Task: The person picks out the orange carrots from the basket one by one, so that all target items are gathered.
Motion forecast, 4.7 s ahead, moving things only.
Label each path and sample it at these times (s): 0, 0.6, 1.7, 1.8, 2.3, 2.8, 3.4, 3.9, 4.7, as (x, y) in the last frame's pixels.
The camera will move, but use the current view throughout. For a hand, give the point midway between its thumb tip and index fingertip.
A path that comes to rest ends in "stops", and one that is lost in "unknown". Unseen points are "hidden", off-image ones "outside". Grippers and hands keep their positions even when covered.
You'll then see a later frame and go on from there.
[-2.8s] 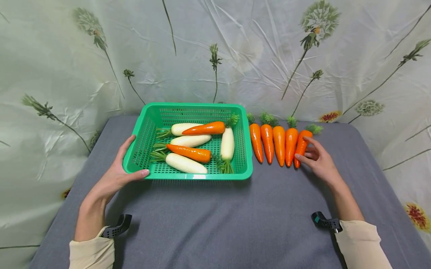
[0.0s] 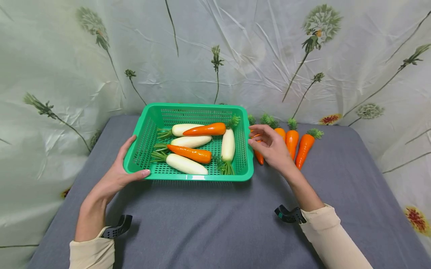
orange carrot: (208, 130) (208, 130) (208, 130) (208, 130) (207, 129) (206, 129) (209, 123) (212, 118) (220, 118)
right hand: (248, 135) (236, 129) (214, 125) (214, 125) (209, 127) (208, 128) (207, 124) (210, 117) (211, 117)

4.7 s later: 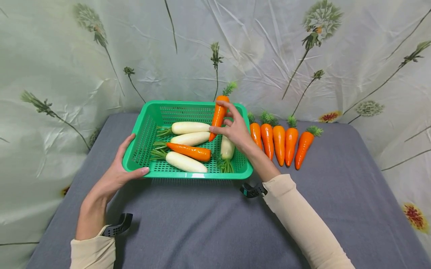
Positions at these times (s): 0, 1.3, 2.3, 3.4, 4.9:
orange carrot: (219, 116) (245, 114) (271, 119) (298, 131) (312, 149)
right hand: (210, 115) (240, 113) (269, 119) (296, 132) (314, 146)

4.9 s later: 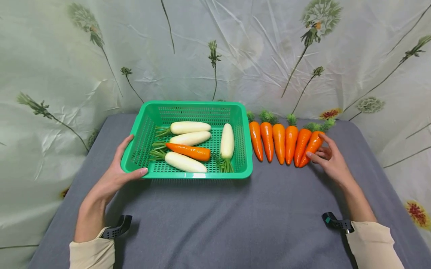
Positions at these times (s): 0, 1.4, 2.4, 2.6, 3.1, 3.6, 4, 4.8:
right hand: (314, 144) (319, 143) (289, 134) (282, 132) (269, 129) (257, 132) (247, 134) (220, 140)

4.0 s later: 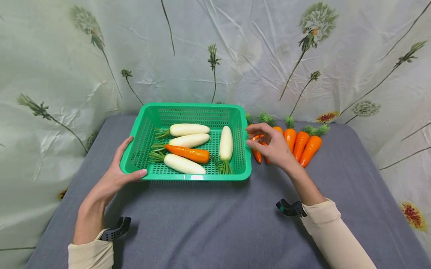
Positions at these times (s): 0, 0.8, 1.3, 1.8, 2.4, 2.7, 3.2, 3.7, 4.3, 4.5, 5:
right hand: (246, 137) (220, 142) (206, 146) (199, 154) (200, 155) (201, 155) (197, 156) (199, 151) (192, 149) (192, 149) (197, 143)

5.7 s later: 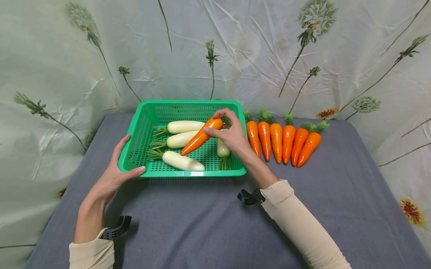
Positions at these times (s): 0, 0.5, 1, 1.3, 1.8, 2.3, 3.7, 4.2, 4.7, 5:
orange carrot: (203, 135) (210, 137) (219, 133) (226, 130) (245, 132) (261, 134) (298, 144) (309, 147) (318, 149) (320, 151)
right hand: (207, 124) (210, 121) (225, 118) (233, 118) (250, 120) (267, 120) (303, 128) (316, 131) (327, 134) (329, 136)

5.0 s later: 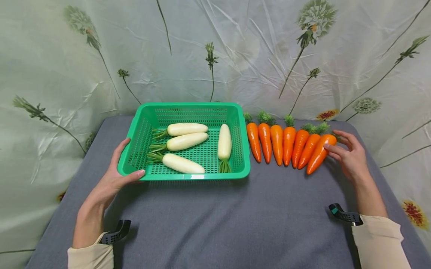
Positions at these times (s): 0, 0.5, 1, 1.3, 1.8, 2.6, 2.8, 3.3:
right hand: (329, 138) (329, 143) (327, 143) (331, 142) (334, 144) (331, 147) stops

